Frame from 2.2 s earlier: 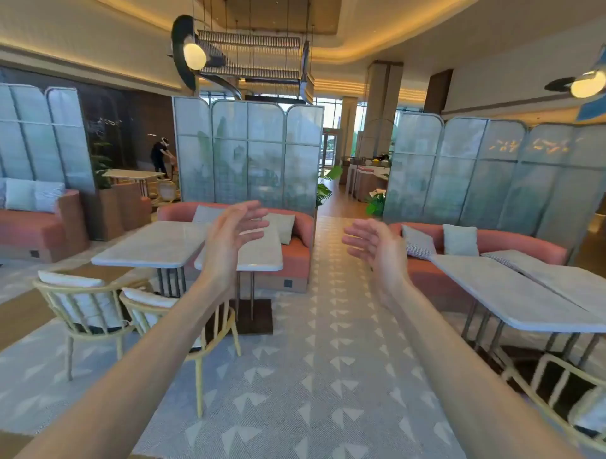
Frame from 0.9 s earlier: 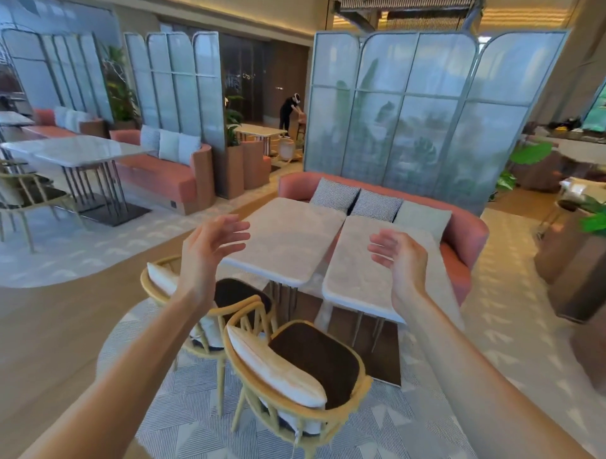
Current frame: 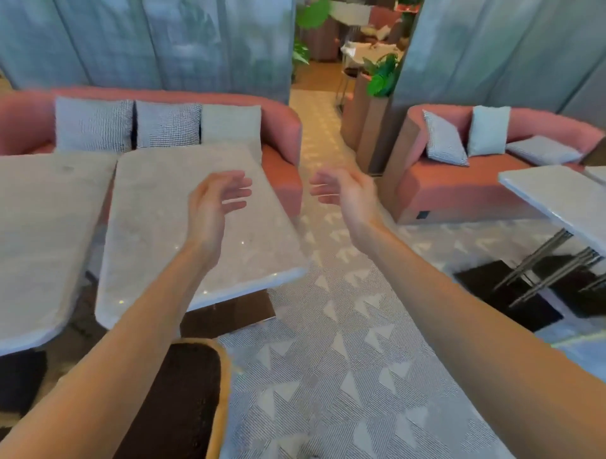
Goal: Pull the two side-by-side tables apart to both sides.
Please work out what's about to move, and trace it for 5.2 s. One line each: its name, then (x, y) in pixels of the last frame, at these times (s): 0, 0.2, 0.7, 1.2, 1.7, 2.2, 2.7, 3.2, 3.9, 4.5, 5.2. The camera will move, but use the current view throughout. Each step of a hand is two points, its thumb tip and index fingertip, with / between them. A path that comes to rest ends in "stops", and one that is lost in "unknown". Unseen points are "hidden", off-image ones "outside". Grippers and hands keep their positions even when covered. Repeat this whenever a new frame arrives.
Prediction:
gray marble-top table: (187, 220) (187, 220) (187, 220) (187, 220) (209, 212) (209, 218) (207, 219) (208, 219) (202, 211) (202, 211) (210, 207)
left hand: (228, 183)/(244, 179) (265, 168)/(277, 164) (230, 154)/(234, 154) (271, 237)/(264, 242) (295, 242)/(282, 247) (288, 246)/(276, 249) (281, 252)/(268, 258) (277, 257)/(264, 262) (242, 193)/(233, 195) (249, 158)/(237, 160) (246, 157)/(234, 162)
right hand: (323, 174)/(315, 176) (332, 161)/(325, 166) (258, 152)/(258, 156) (269, 223)/(260, 227) (294, 233)/(280, 236) (283, 234)/(268, 235) (277, 243)/(262, 242) (274, 247)/(258, 247) (244, 179)/(235, 181) (244, 153)/(235, 153) (242, 156)/(230, 155)

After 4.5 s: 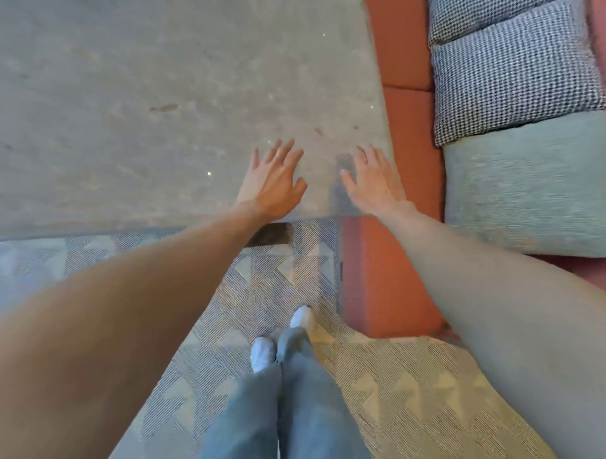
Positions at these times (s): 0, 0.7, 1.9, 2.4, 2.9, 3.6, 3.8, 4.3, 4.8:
gray marble-top table: (142, 85) (178, 109) (177, 114) (165, 79) (165, 79) (165, 79) (165, 79) (127, 79) (152, 88)
left hand: (301, 177)/(298, 149) (348, 185)/(329, 157) (350, 185)/(333, 155) (306, 176)/(295, 161) outside (36, 44)/(29, 35) outside outside outside
right hand: (344, 171)/(350, 155) (356, 175)/(366, 151) (360, 172)/(367, 147) (375, 172)/(381, 162) (376, 13)/(377, 5) (154, 50)/(166, 32) (73, 123)/(92, 107) outside outside

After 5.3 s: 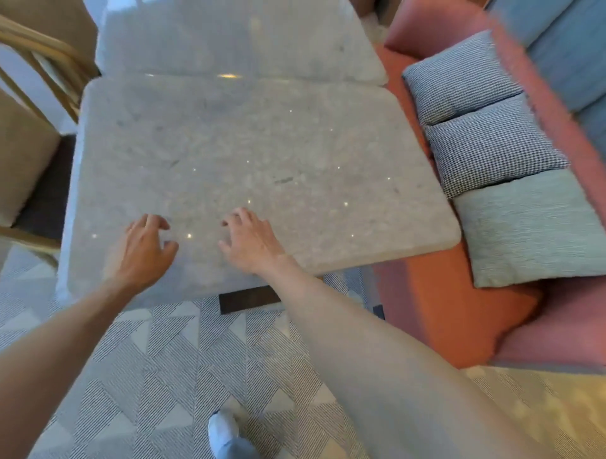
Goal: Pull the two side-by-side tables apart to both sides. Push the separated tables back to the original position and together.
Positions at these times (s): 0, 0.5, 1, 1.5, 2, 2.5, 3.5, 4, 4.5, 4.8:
gray marble-top table: (258, 166) (258, 166) (258, 166) (258, 166) (258, 166) (258, 166) (258, 184) (251, 189) (240, 194) (236, 195)
left hand: (165, 244)/(160, 231) (366, 164)/(361, 160) (393, 122)/(389, 123) (336, 167)/(339, 163) (361, 184)/(358, 183) (388, 197)/(385, 195) (442, 208)/(451, 212) (440, 197)/(432, 194) (441, 196)/(428, 205) (442, 193)/(430, 203)
right hand: (223, 237)/(227, 220) (417, 167)/(410, 167) (403, 117)/(398, 119) (336, 156)/(328, 159) (382, 145)/(386, 147) (397, 133)/(404, 136) (408, 133)/(402, 151) (413, 133)/(404, 150) stops

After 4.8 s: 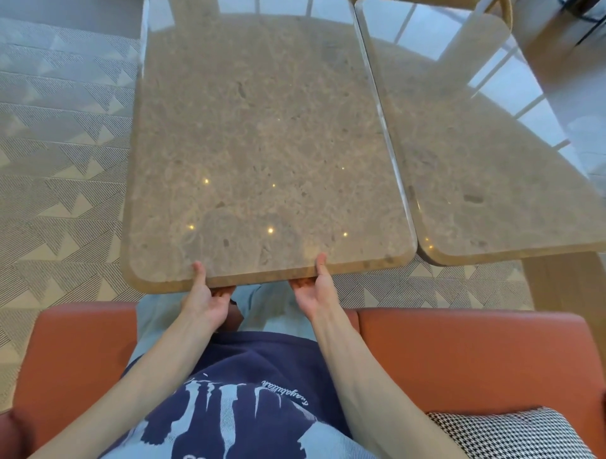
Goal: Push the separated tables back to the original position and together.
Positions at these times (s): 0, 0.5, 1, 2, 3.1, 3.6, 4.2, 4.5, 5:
gray marble-top table: (261, 100) (265, 110) (281, 115) (281, 115) hidden hidden hidden hidden hidden
left hand: (204, 258)/(211, 271) (207, 275)/(223, 286) (209, 151)/(217, 149) outside unknown
right hand: (316, 253)/(303, 254) (314, 257)/(303, 267) (227, 159)/(219, 163) outside outside outside outside outside outside

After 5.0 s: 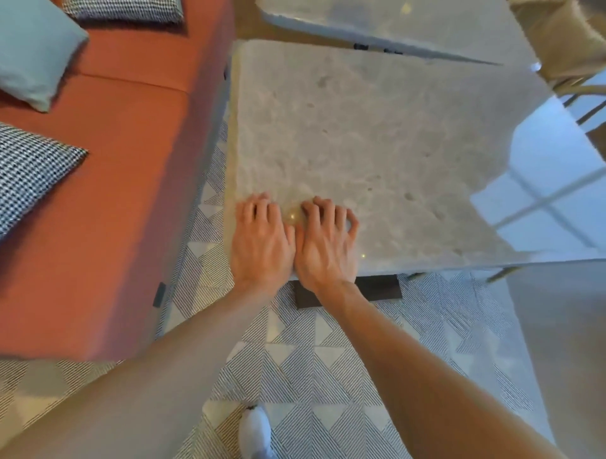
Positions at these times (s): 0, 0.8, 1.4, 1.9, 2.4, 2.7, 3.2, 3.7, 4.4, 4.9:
gray marble-top table: (398, 151) (385, 141) (377, 132) (370, 124) (366, 129) (366, 129) (366, 129) (397, 134) (397, 127) (401, 120)
left hand: (283, 221)/(273, 214) (248, 180)/(248, 177) (235, 158)/(238, 154) (234, 151)/(235, 150) (258, 169)/(255, 161) (480, 162)/(472, 159) outside (559, 218)/(535, 196) (551, 217)/(535, 200) (555, 213)/(538, 197)
right hand: (303, 224)/(307, 210) (272, 189)/(282, 181) (259, 169)/(270, 163) (256, 166)/(265, 158) (328, 187)/(339, 173) (575, 191)/(570, 185) outside (601, 224)/(601, 205) (591, 231)/(590, 213) (594, 225)/(590, 210)

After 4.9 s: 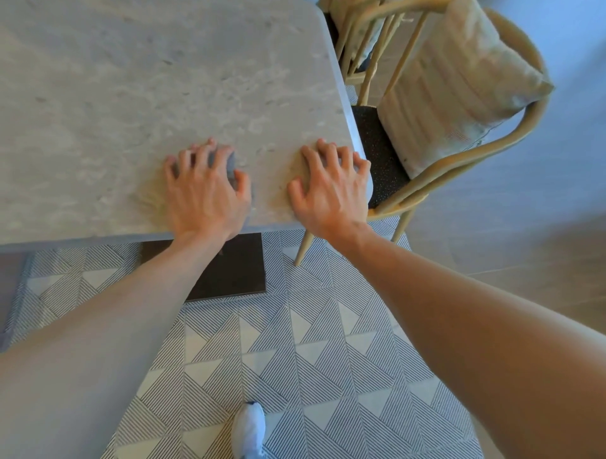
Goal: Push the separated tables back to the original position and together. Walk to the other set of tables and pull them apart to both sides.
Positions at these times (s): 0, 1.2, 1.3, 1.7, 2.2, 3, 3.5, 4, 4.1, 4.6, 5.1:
gray marble-top table: (118, 87) (84, 119) (84, 119) (84, 119) (84, 119) (84, 119) (117, 113) (162, 91) (171, 85) (201, 42) outside
left hand: (235, 170)/(228, 152) (236, 98)/(242, 102) (244, 15)/(255, 6) outside outside (376, 102)/(375, 123) (330, 122)/(321, 142) (337, 108)/(333, 122) (339, 107)/(336, 120) (343, 113)/(338, 127) (393, 93)/(385, 96)
right hand: (298, 175)/(309, 155) (304, 106)/(312, 105) (311, 22)/(310, 39) outside outside (342, 33)/(333, 53) (313, 48)/(305, 69) (321, 48)/(310, 66) (322, 47)/(311, 66) (328, 42)/(320, 55) (365, 41)/(375, 55)

